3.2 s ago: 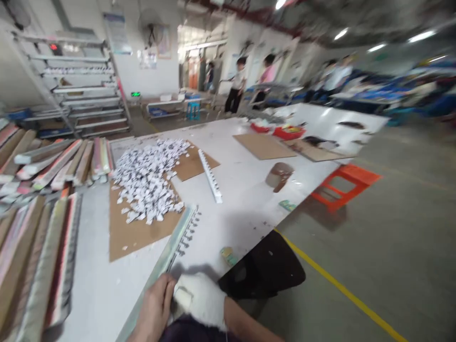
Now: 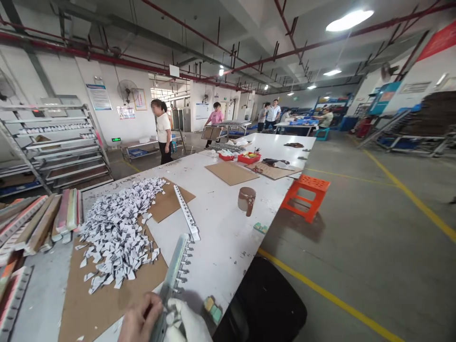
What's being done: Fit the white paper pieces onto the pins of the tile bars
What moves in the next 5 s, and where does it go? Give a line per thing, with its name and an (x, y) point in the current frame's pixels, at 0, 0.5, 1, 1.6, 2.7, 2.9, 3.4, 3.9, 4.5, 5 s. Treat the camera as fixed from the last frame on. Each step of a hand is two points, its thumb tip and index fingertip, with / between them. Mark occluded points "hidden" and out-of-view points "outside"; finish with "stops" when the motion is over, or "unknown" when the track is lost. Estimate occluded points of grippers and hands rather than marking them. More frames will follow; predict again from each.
pale green slotted bar: (170, 285) (155, 325) (162, 328) (161, 334) (149, 333) (149, 333) (149, 333) (149, 333) (149, 333) (158, 329)
small thin hand tool: hidden hidden hidden hidden (182, 324) outside outside outside outside hidden
small white paper piece: hidden hidden hidden hidden (142, 285) (152, 334) outside outside outside hidden
left hand: (159, 298)/(156, 310) (172, 331)/(163, 305) outside/(162, 322) outside/(164, 322) (139, 281)/(141, 281) (145, 329)/(146, 331) outside outside outside outside
right hand: (163, 331)/(166, 314) (187, 333)/outside outside outside (179, 330)/(175, 325) outside outside outside outside outside

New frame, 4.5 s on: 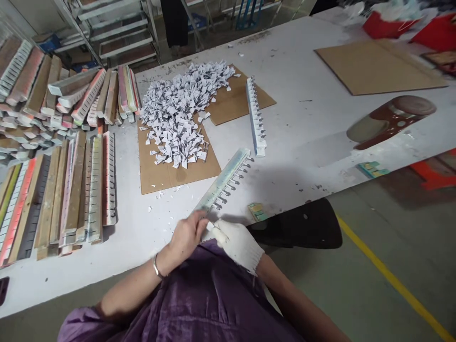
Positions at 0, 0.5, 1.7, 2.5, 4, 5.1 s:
pale green slotted bar: (209, 199) (207, 201) (204, 207) (208, 202) (213, 185) (214, 184)
small thin hand tool: (218, 229) hidden (216, 214) hidden (217, 203) hidden
left hand: (207, 221)/(206, 216) (203, 221)/(202, 206) (188, 171)/(183, 178) (197, 229)/(194, 210) (179, 174)/(183, 176) (203, 213)/(199, 198)
right hand: (216, 229)/(218, 238) (216, 220)/(216, 221) (218, 215)/(214, 208) (212, 225)/(212, 228) (218, 205)/(217, 203) (213, 212)/(215, 214)

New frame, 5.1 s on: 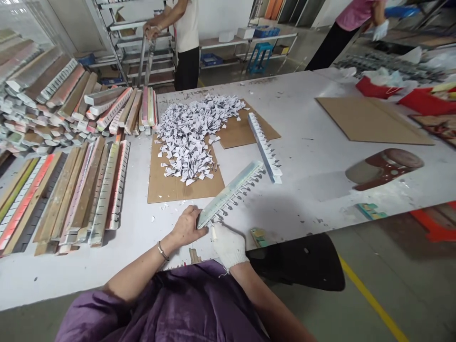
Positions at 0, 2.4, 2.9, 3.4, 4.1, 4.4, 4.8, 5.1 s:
small thin hand tool: hidden hidden hidden hidden hidden hidden (211, 235) (219, 241)

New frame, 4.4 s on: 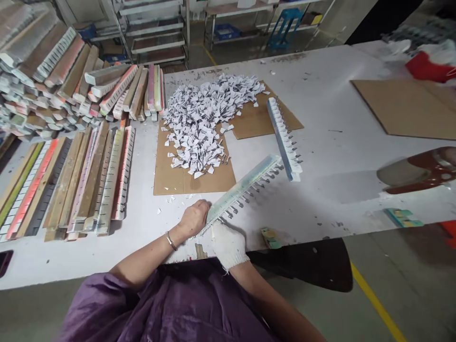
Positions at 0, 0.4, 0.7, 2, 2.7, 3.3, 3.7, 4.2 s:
small thin hand tool: hidden (218, 229) (226, 236) (211, 256) (216, 263) (216, 262) hidden hidden
small white paper piece: hidden hidden (198, 178) (204, 254) (210, 262) (210, 260) hidden hidden
left hand: (206, 209)/(209, 213) (198, 178)/(196, 175) (197, 181)/(197, 184) (208, 251)/(201, 253) (207, 258)/(199, 265) (209, 254)/(208, 264) (205, 208)/(205, 216) (204, 210)/(205, 216)
right hand: (215, 229)/(215, 232) (219, 236)/(217, 222) (227, 239)/(223, 227) (215, 256)/(212, 262) (215, 265)/(212, 272) (217, 263)/(219, 275) (215, 237)/(213, 240) (211, 235)/(209, 236)

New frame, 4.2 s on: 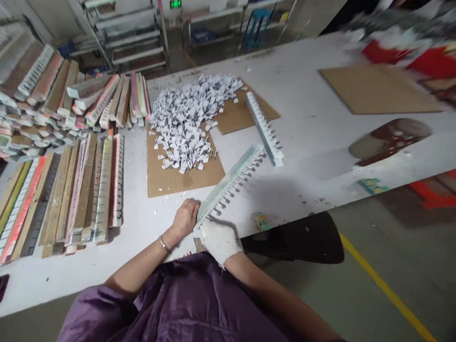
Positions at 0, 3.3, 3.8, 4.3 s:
pale green slotted bar: (226, 186) (294, 122) (283, 126) (273, 130)
right hand: (208, 230)/(206, 231) (326, 134)/(314, 142) unknown

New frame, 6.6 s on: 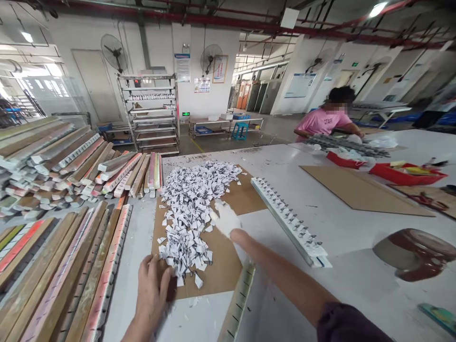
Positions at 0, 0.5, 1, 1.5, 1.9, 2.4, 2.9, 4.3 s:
yellowish green slotted bar: (237, 306) (237, 306) (237, 306) outside outside outside outside outside
small thin hand tool: hidden hidden hidden (239, 341) outside outside outside hidden
left hand: (165, 269)/(161, 256) (179, 259)/(173, 244) (169, 282)/(169, 265) (181, 300)/(187, 296) (186, 291)/(190, 297) outside outside outside/(226, 326)

